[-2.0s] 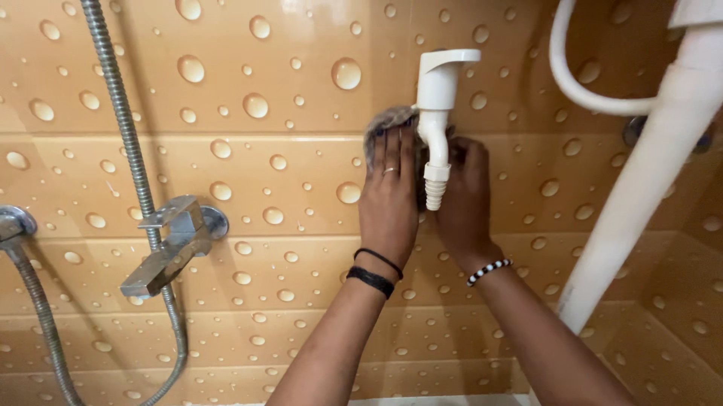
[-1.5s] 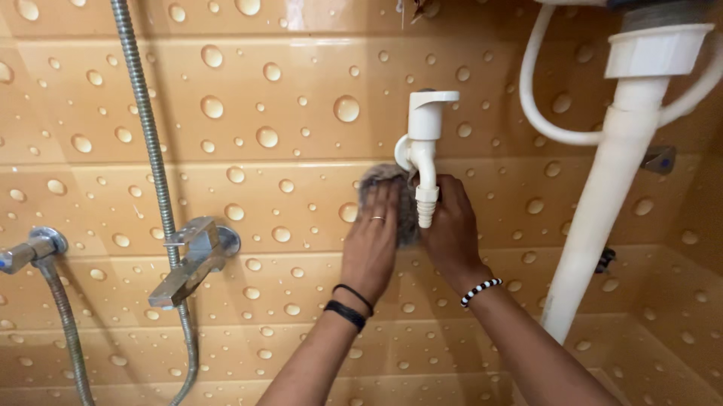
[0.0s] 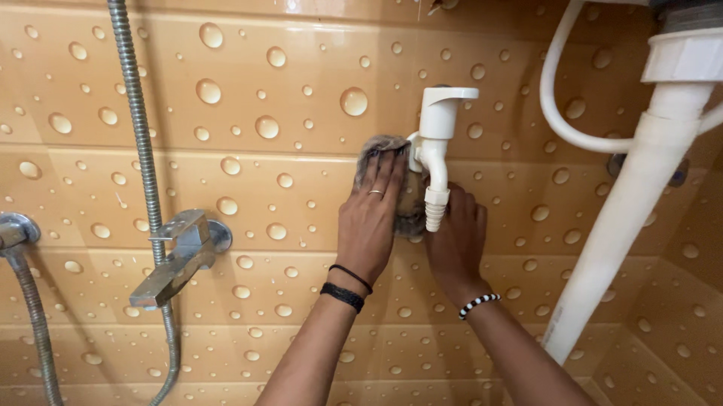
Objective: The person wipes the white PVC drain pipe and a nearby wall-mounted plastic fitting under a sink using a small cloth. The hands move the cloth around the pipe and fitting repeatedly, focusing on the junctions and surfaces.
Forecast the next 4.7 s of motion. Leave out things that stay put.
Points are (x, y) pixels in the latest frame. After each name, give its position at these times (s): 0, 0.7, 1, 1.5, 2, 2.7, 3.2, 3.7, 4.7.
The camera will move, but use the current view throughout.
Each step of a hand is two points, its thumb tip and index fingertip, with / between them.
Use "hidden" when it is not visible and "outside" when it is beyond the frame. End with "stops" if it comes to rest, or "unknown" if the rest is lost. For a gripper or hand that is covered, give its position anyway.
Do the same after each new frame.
small grey-brown cloth: (407, 189) (408, 168) (407, 181) (413, 164) (407, 187) (417, 164) (414, 173) (400, 193) (409, 143)
left hand: (384, 202)/(398, 155) (396, 170)/(415, 133) (385, 196)/(404, 149) (406, 173)/(419, 135) (414, 220)/(414, 166) (407, 199)/(407, 140) (403, 205)/(409, 145) (368, 187)/(377, 131) (392, 159)/(391, 98)
right hand: (431, 208)/(433, 181) (433, 167)/(435, 146) (440, 169)/(443, 143) (445, 159)/(439, 144) (425, 189)/(433, 168) (455, 171)/(453, 132) (425, 196)/(433, 189) (459, 175)/(461, 136) (475, 149)/(479, 115)

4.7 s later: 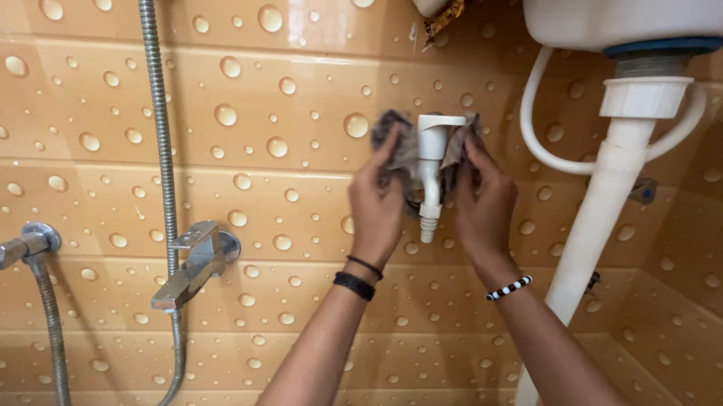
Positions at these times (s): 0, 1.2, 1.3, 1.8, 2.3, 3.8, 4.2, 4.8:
small grey-brown cloth: (409, 164) (426, 169) (422, 172) (402, 173) (429, 196) (443, 195) (448, 177) (440, 203)
left hand: (395, 177)/(394, 127) (401, 173)/(400, 141) (403, 178)/(398, 145) (397, 193)/(393, 150) (387, 179)/(381, 130) (408, 191)/(413, 139) (405, 193)/(414, 142) (407, 200)/(410, 143)
right hand: (465, 168)/(468, 140) (436, 183)/(426, 137) (442, 184)/(433, 139) (432, 192)/(404, 164) (469, 161)/(451, 136) (461, 188)/(448, 138) (479, 161)/(467, 142) (460, 160)/(445, 139)

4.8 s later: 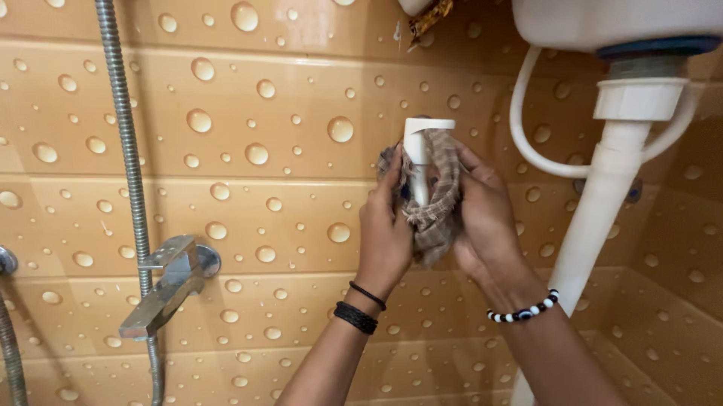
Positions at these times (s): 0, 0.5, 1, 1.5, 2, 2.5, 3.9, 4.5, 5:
small grey-brown cloth: (432, 209) (430, 213) (416, 201) (431, 225) (424, 170) (428, 244) (429, 207) (430, 184) (433, 219)
left hand: (397, 206)/(398, 146) (397, 199)/(401, 143) (391, 184)/(388, 124) (405, 211)/(404, 177) (410, 187)/(398, 144) (415, 221)/(420, 215) (414, 222)/(422, 182) (414, 196)/(418, 163) (417, 241)/(429, 206)
right hand: (451, 162)/(435, 141) (456, 199)/(446, 151) (446, 208)/(437, 145) (453, 222)/(429, 199) (420, 176)/(443, 134) (445, 207)/(442, 223) (442, 224)/(434, 189) (450, 180)/(439, 157) (450, 236)/(451, 212)

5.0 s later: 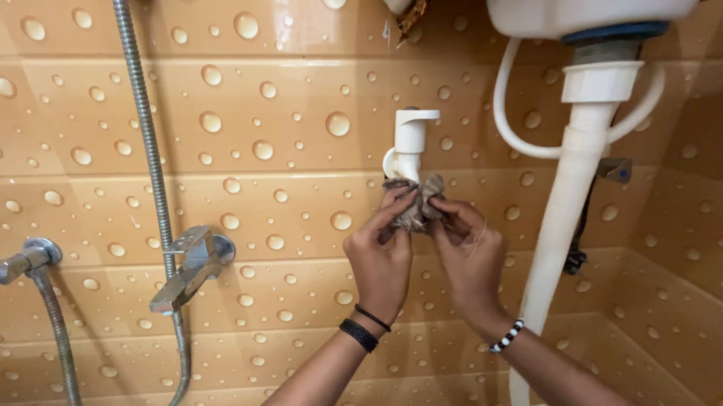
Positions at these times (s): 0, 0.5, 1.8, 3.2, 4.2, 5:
small grey-brown cloth: (416, 205) (408, 235) (403, 169) (390, 201) (407, 209) (403, 237)
left hand: (401, 226)/(410, 193) (389, 242)/(390, 209) (386, 193)/(390, 156) (366, 202)/(375, 177) (380, 213)/(381, 199) (380, 254)/(374, 221)
right hand: (433, 221)/(433, 199) (429, 244)/(431, 222) (430, 184)/(422, 160) (423, 218)/(404, 194) (426, 225)/(425, 216) (419, 244)/(422, 222)

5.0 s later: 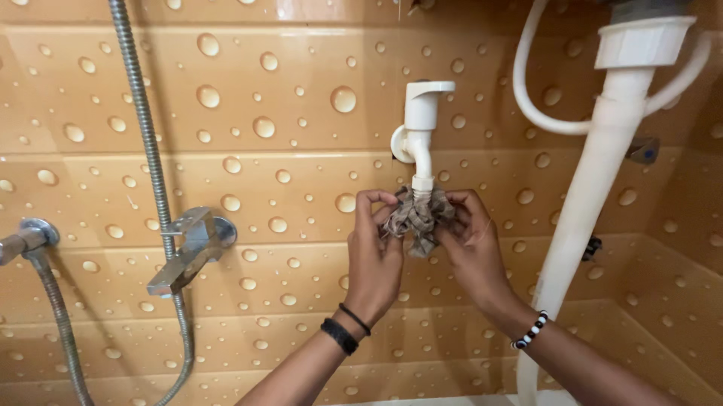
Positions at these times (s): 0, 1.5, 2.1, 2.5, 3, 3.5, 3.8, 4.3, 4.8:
small grey-brown cloth: (419, 218) (399, 182) (395, 170) (396, 171) (405, 155) (403, 178) (404, 157) (401, 206) (410, 133)
left hand: (394, 236)/(389, 200) (372, 207)/(380, 157) (371, 196)/(381, 143) (365, 199)/(377, 148) (389, 170)/(391, 118) (372, 207)/(382, 155) (374, 171)/(383, 115) (374, 227)/(392, 184) (407, 152)/(388, 95)
right hand: (435, 226)/(439, 202) (426, 205)/(419, 182) (413, 172)/(421, 163) (434, 172)/(429, 146) (416, 179)/(423, 137) (439, 187)/(436, 164) (424, 180)/(440, 121) (421, 214)/(406, 195) (408, 158)/(426, 115)

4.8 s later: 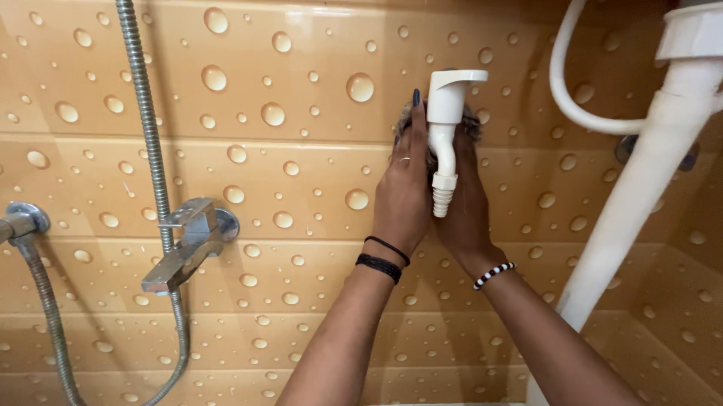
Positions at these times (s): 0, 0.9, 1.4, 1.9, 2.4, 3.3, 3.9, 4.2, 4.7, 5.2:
small grey-brown cloth: (434, 141) (364, 222) (440, 122) (447, 177) (449, 145) (448, 154) (435, 169) (452, 187) (437, 173) (438, 161)
left hand: (429, 162)/(413, 100) (348, 203)/(367, 163) (423, 144)/(422, 91) (437, 179)/(432, 154) (442, 161)/(439, 124) (447, 176)/(437, 128) (445, 181)/(435, 126) (443, 195)/(444, 152) (440, 194)/(430, 140) (438, 194)/(418, 126)
right hand: (429, 168)/(451, 122) (371, 258)/(369, 232) (450, 153)/(435, 109) (469, 178)/(458, 165) (449, 180)/(451, 136) (470, 183)/(462, 140) (452, 171)/(443, 144) (467, 183)/(460, 160) (450, 176)/(454, 145) (446, 187)/(451, 143)

